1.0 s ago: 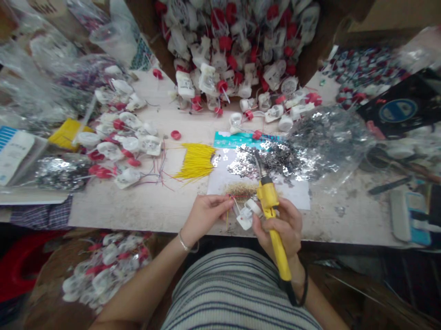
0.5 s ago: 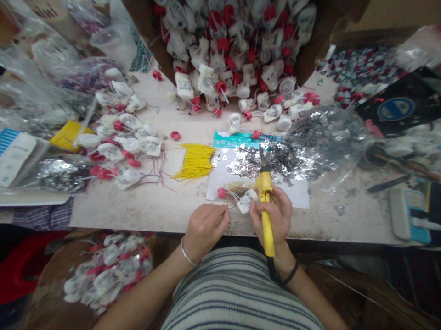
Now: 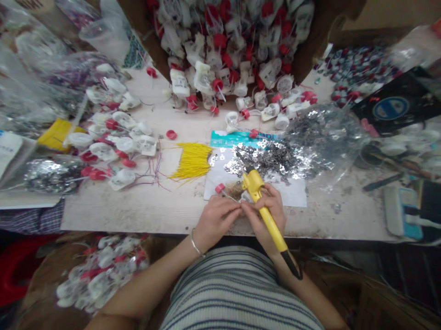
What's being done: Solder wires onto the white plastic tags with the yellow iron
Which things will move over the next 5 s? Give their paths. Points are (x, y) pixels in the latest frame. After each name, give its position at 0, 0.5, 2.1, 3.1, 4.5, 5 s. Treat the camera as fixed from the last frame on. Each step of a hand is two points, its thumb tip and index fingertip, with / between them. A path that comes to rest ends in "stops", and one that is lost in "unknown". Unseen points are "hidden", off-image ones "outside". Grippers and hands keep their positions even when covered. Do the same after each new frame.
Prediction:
yellow soldering iron: (265, 212) (273, 223) (278, 230) (276, 207) (282, 216) (286, 219)
white plastic tag with red cap: (232, 120) (232, 120) (232, 120) (232, 120) (250, 209) (255, 204)
left hand: (241, 210)/(244, 209) (240, 212)/(243, 213) (241, 209)/(240, 214) (157, 214)/(149, 204) (243, 224)/(253, 194) (223, 226)/(241, 223)
right hand: (247, 205)/(254, 210) (258, 216)/(261, 223) (266, 222)/(263, 225) (262, 207)/(267, 213) (259, 202)/(270, 206) (266, 204)/(273, 215)

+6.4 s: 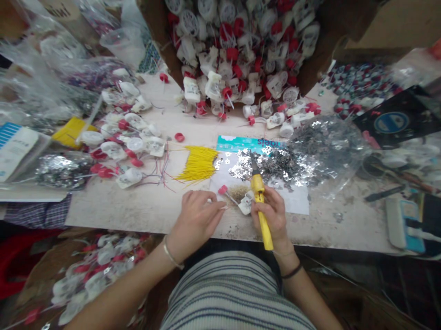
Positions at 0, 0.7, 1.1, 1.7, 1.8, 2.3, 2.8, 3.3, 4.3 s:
yellow soldering iron: (262, 213) (271, 225) (275, 229) (268, 213) (269, 214) (303, 274) (300, 259) (296, 245) (272, 229)
white plastic tag with red cap: (247, 203) (249, 205) (249, 207) (251, 203) (250, 201) (252, 199) (253, 200) (252, 201) (249, 215)
left hand: (220, 210)/(224, 206) (218, 221)/(222, 221) (240, 216)/(245, 213) (240, 213)/(241, 215) (240, 210)/(240, 213) (243, 207)/(243, 213) (244, 208)/(243, 214) (247, 210)/(243, 204) (246, 203)/(246, 205)
right hand: (254, 208)/(250, 206) (256, 219)/(258, 224) (252, 222)/(262, 227) (253, 210)/(258, 212) (257, 208)/(260, 210) (293, 271)/(290, 257) unknown

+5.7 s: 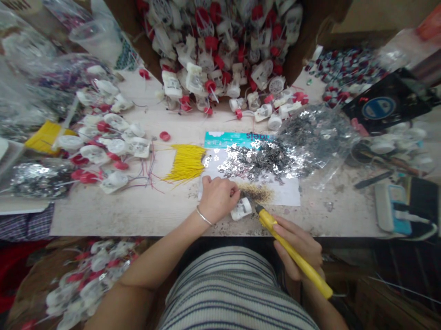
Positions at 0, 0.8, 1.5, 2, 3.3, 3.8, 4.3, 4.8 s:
yellow soldering iron: (289, 247) (269, 218) (291, 248) (292, 248) (263, 198) (294, 254) (289, 260) (286, 241)
white plastic tag with red cap: (241, 209) (237, 218) stops
short yellow wire: hidden hidden hidden hidden (202, 162) (245, 192) (246, 192) (240, 195)
left hand: (238, 190)/(235, 198) (235, 196)/(233, 203) (238, 191)/(234, 199) (238, 191)/(235, 199) (202, 169)/(204, 168) (243, 192)/(241, 198) (243, 192)/(240, 199) (239, 195)/(237, 194)
right hand: (279, 242)/(275, 228) (255, 208)/(255, 211) (278, 241)/(278, 228) (278, 237)/(285, 226) (256, 196)/(251, 192) (283, 246)/(285, 234) (281, 250)/(278, 237) (272, 231)/(284, 225)

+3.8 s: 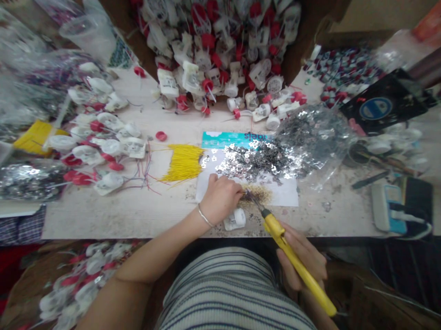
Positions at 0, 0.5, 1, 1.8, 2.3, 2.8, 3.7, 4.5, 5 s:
yellow soldering iron: (292, 256) (287, 262) (285, 243) (278, 221) (265, 221) (268, 224) (300, 275) (301, 264) (260, 222)
white plastic tag with red cap: (235, 219) (235, 219) (235, 219) (248, 212) (241, 200) (241, 201) (239, 204) (239, 203) (236, 208)
short yellow wire: (243, 192) (244, 193) (238, 196) (214, 195) (235, 208) (235, 211) (233, 210) hidden hidden
left hand: (241, 193)/(239, 199) (242, 193)/(238, 200) (237, 196)/(236, 195) (210, 206)/(216, 201) (235, 210)/(238, 210) (235, 211)/(236, 212) (232, 213)/(233, 216) (233, 212)/(232, 217) (237, 222)/(232, 208)
right hand: (281, 248)/(284, 235) (279, 251)/(276, 239) (270, 233)/(283, 227) (255, 211)/(264, 218) (242, 214)/(252, 216) (250, 215)/(252, 223) (291, 273)/(287, 260) (284, 256)/(290, 245) (243, 212)/(247, 218)

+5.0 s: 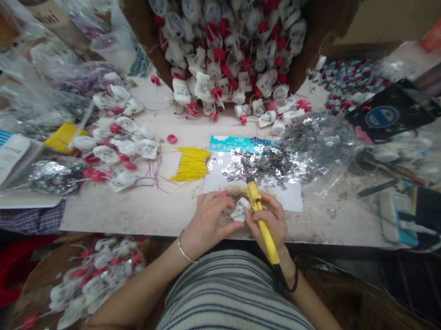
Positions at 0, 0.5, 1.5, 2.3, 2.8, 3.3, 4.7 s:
yellow soldering iron: (263, 224) (275, 217) (301, 230) (274, 216) (288, 254) (295, 266) (262, 217)
white plastic tag with red cap: (267, 118) (267, 118) (251, 125) (241, 197) (241, 196) (242, 195) (242, 201)
left hand: (240, 223)/(237, 210) (135, 242)/(124, 241) (253, 141)/(247, 133) (239, 232)/(236, 234) (234, 203)/(235, 206) (234, 201)/(234, 206) (232, 193)/(235, 195)
right hand: (247, 213)/(251, 220) (259, 206)/(264, 214) (280, 215)/(289, 228) (258, 207)/(264, 212) (277, 247)/(274, 234) (284, 259)/(275, 244) (250, 205)/(249, 210)

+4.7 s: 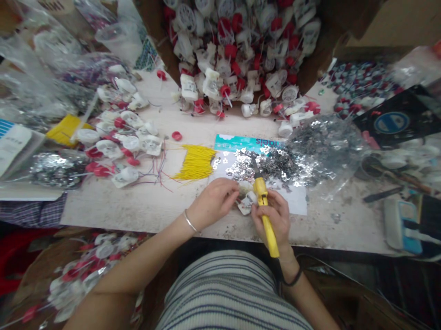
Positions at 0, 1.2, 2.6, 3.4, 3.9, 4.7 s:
yellow soldering iron: (267, 219) (269, 227) (292, 259) (261, 200) (263, 201) (302, 248)
white plastic tag with red cap: (247, 203) (239, 208) (238, 218) stops
short yellow wire: hidden hidden hidden hidden (202, 166) (247, 187)
left hand: (237, 194)/(240, 196) (231, 191)/(230, 193) (235, 199)/(232, 206) (217, 182)/(216, 183) (201, 165)/(201, 168) (242, 185)/(243, 185)
right hand: (254, 207)/(254, 211) (256, 216)/(258, 223) (277, 248)/(283, 237) (258, 200)/(249, 193) (257, 201)/(250, 192) (290, 241)/(303, 229)

